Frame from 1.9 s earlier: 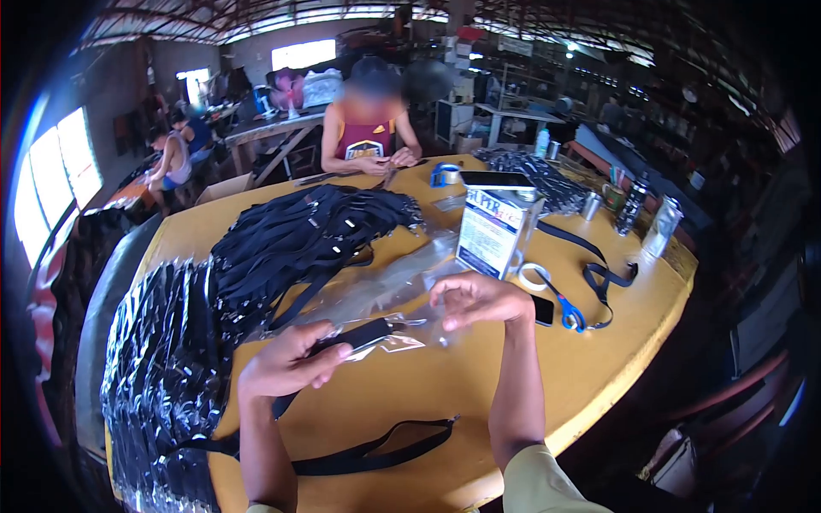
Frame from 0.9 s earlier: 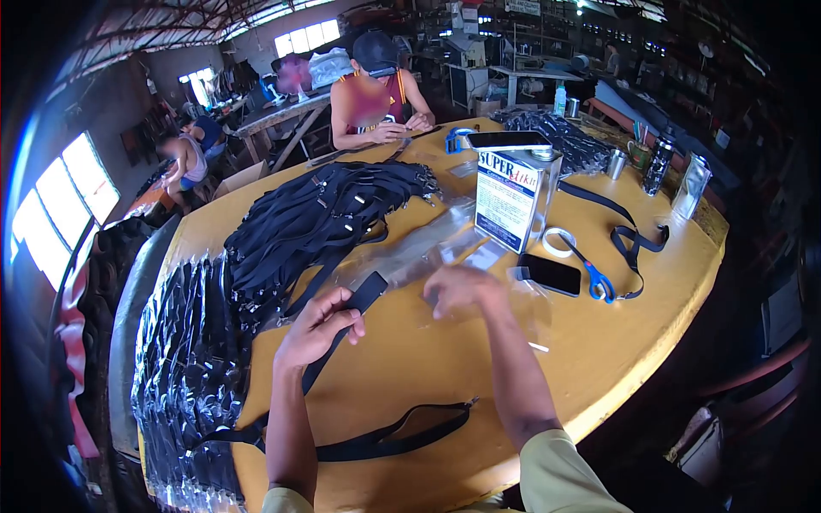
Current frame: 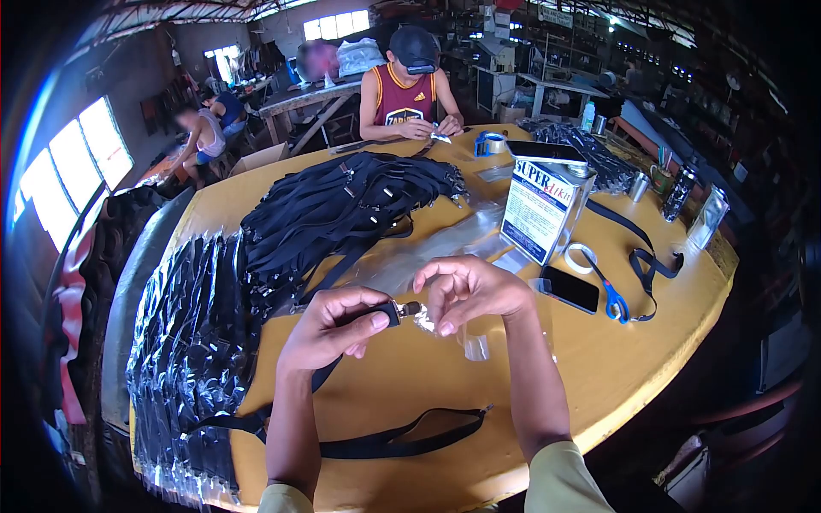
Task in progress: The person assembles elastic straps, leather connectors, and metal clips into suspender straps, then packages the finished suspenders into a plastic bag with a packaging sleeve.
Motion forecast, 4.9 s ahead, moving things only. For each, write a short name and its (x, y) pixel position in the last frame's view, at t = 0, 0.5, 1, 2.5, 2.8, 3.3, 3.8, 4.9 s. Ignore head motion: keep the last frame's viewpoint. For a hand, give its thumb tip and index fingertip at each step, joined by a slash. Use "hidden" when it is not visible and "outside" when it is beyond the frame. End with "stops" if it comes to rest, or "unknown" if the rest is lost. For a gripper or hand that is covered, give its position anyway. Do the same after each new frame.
black Y-shaped suspender: (333, 449) (334, 449) (334, 450) (323, 452) (321, 454) (318, 455) (332, 452) (324, 452)
long clear plastic sleeve: (481, 340) (477, 344) (469, 342) (486, 346) (469, 345) (453, 333) (490, 319) (439, 343)
left hand: (385, 319)/(391, 309) (395, 340)/(403, 328) (399, 344)/(388, 341) (390, 358)/(377, 361) (379, 356)/(372, 356) (363, 356)/(360, 356) (392, 353)/(382, 355) (364, 371)/(367, 369)
right hand: (444, 333)/(415, 293) (441, 350)/(403, 298) (432, 346)/(396, 298) (379, 352)/(366, 300) (406, 358)/(388, 328) (559, 305)/(553, 283) (604, 271)/(593, 240) (379, 370)/(355, 333)

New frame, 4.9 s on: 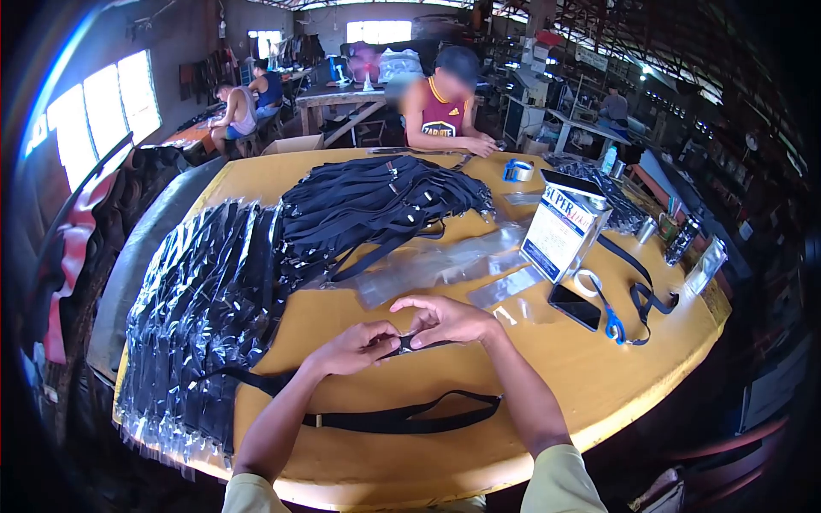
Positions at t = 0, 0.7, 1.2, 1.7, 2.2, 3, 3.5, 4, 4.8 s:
black Y-shaped suspender: (340, 421) (338, 421) (350, 423) (380, 413) (375, 413) (372, 414) (362, 412) (361, 409) (364, 404)
long clear plastic sleeve: (468, 328) (466, 335) (443, 346) (453, 334) (424, 343) (423, 340) (397, 342) (398, 336) (400, 334)
left hand: (396, 345)/(395, 346) (354, 361)/(356, 361) (344, 367)/(346, 344) (312, 368)/(313, 363) (307, 372)/(308, 360) (300, 375)/(304, 364) (293, 363)/(288, 364) (281, 363)/(276, 359) (404, 420)/(406, 393)
right hand: (411, 345)/(392, 310) (386, 352)/(368, 320) (362, 365)/(342, 334) (371, 354)/(356, 323) (332, 369)/(312, 338) (321, 377)/(295, 341) (401, 371)/(383, 333) (499, 414)/(487, 389) (498, 394)/(505, 380)

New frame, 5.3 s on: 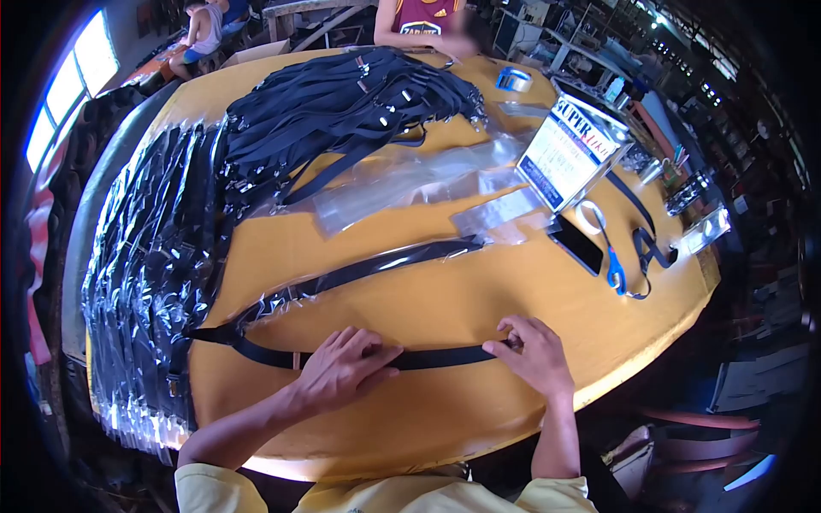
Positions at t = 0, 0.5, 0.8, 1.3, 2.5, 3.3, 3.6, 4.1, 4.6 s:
black Y-shaped suspender: (340, 362) (322, 363) (317, 364) (308, 365) (296, 370) stops
long clear plastic sleeve: hidden hidden hidden (429, 179) (458, 326) (444, 405) (462, 401) (460, 379) (456, 375)
left hand: (395, 377)/(399, 351) (382, 382)/(411, 365) (392, 387)/(409, 367) (394, 387)/(402, 370) (421, 360)/(427, 311) (454, 412)/(454, 398) (461, 408)/(460, 395) (450, 389)/(451, 376) (430, 394)/(415, 388)
right hand: (489, 346)/(506, 332) (490, 331)/(507, 306) (468, 208)/(473, 196) (457, 173)/(474, 159) (459, 330)/(468, 280) (468, 399)/(457, 373) (474, 386)/(468, 358) (477, 408)/(492, 339) (466, 375)/(501, 360)

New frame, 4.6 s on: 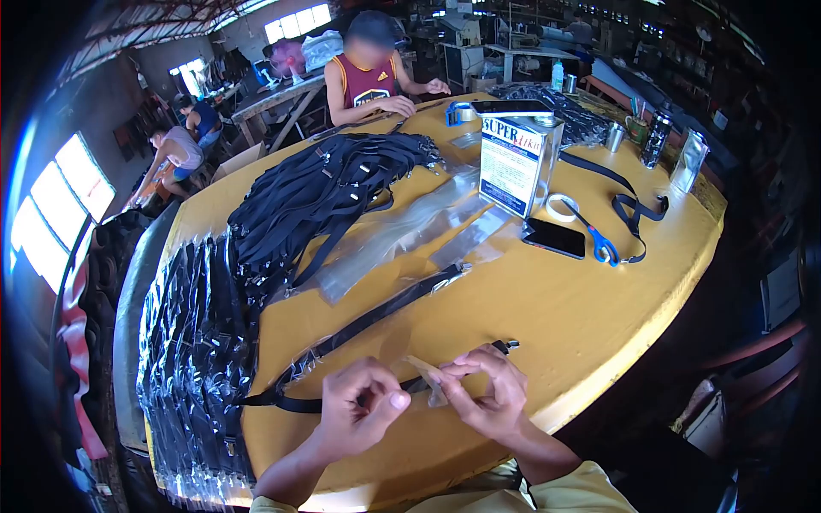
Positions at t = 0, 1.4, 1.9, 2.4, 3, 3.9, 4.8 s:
black Y-shaped suspender: (316, 405) (316, 405) (316, 405) (316, 405) (316, 405) (360, 400) (334, 408)
long clear plastic sleeve: (426, 374) (447, 408) (448, 416) (421, 411) (409, 416) hidden (580, 362)
left hand: (405, 391)/(397, 392) (435, 421)/(441, 406) (408, 426)/(413, 409) (433, 428)/(408, 401) (383, 422)/(384, 408) (504, 349)/(491, 337) (506, 357)/(492, 347)
right hand: (440, 375)/(456, 353) (522, 348)/(516, 328) (519, 425)/(526, 410) (423, 407)/(415, 372) (399, 424)/(387, 388) unknown

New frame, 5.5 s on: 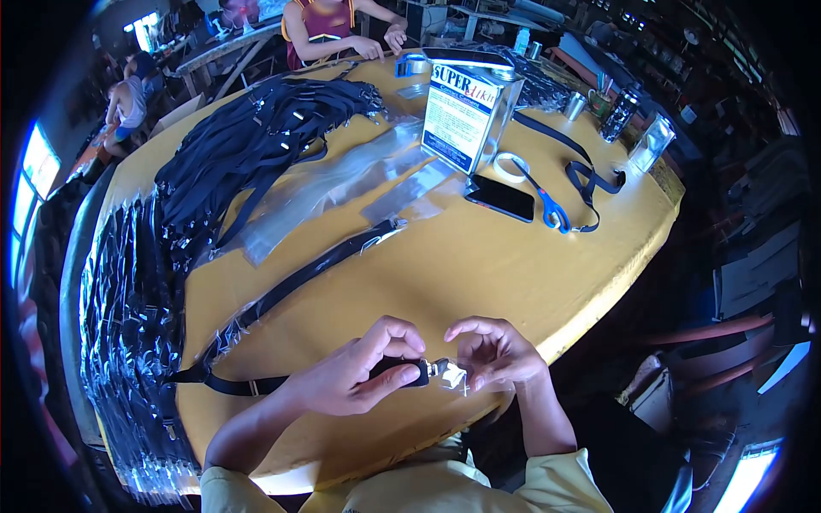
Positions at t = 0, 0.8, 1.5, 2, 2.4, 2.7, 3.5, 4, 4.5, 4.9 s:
black Y-shaped suspender: (269, 385) (276, 386) (271, 385) (271, 386) (287, 384) (296, 381) (281, 390) (292, 380) (293, 374) (310, 363)
long clear plastic sleeve: (457, 377) (442, 391) (456, 391) (455, 390) (436, 397) (421, 407) (402, 402) (447, 367) (453, 303) (464, 275)
left hand: (412, 372)/(410, 343) (424, 398)/(423, 347) (402, 397)/(388, 394) (378, 400)/(366, 393) (377, 411)/(367, 397) (384, 412)/(379, 400) (376, 407)/(372, 400) (317, 382)/(318, 374) (317, 369)/(314, 363) (361, 338)/(349, 334)
right hand: (469, 386)/(446, 332) (445, 395)/(425, 343) (453, 393)/(430, 336) (427, 394)/(408, 337) (408, 405)/(389, 344) (397, 414)/(377, 347) (391, 422)/(380, 330) (552, 346)/(520, 293) (572, 236)/(554, 197) (529, 181)/(548, 183)

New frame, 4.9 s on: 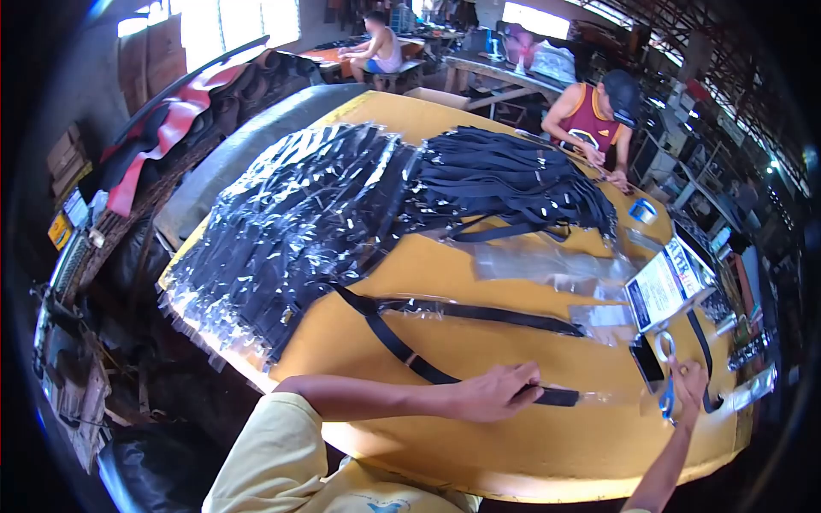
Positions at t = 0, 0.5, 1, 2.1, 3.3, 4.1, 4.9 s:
black Y-shaped suspender: (426, 371) (427, 369) (424, 358) (445, 367) (481, 386) (470, 380) (465, 378)
long clear plastic sleeve: (603, 398) (577, 411) (572, 409) (551, 420) (557, 411) (565, 405) (571, 404)
left hand: (540, 389)/(533, 381) (538, 405)/(533, 394) (507, 403)/(503, 397) (493, 397)/(488, 391) (465, 376)/(488, 361) (456, 371)/(490, 341) (422, 365)/(443, 329)
right hand: (672, 364)/(680, 373) (546, 420)/(542, 379) (536, 413)/(528, 377) (527, 415)/(521, 380) (515, 402)/(515, 368) (512, 395)/(509, 364) (493, 390)/(495, 361)

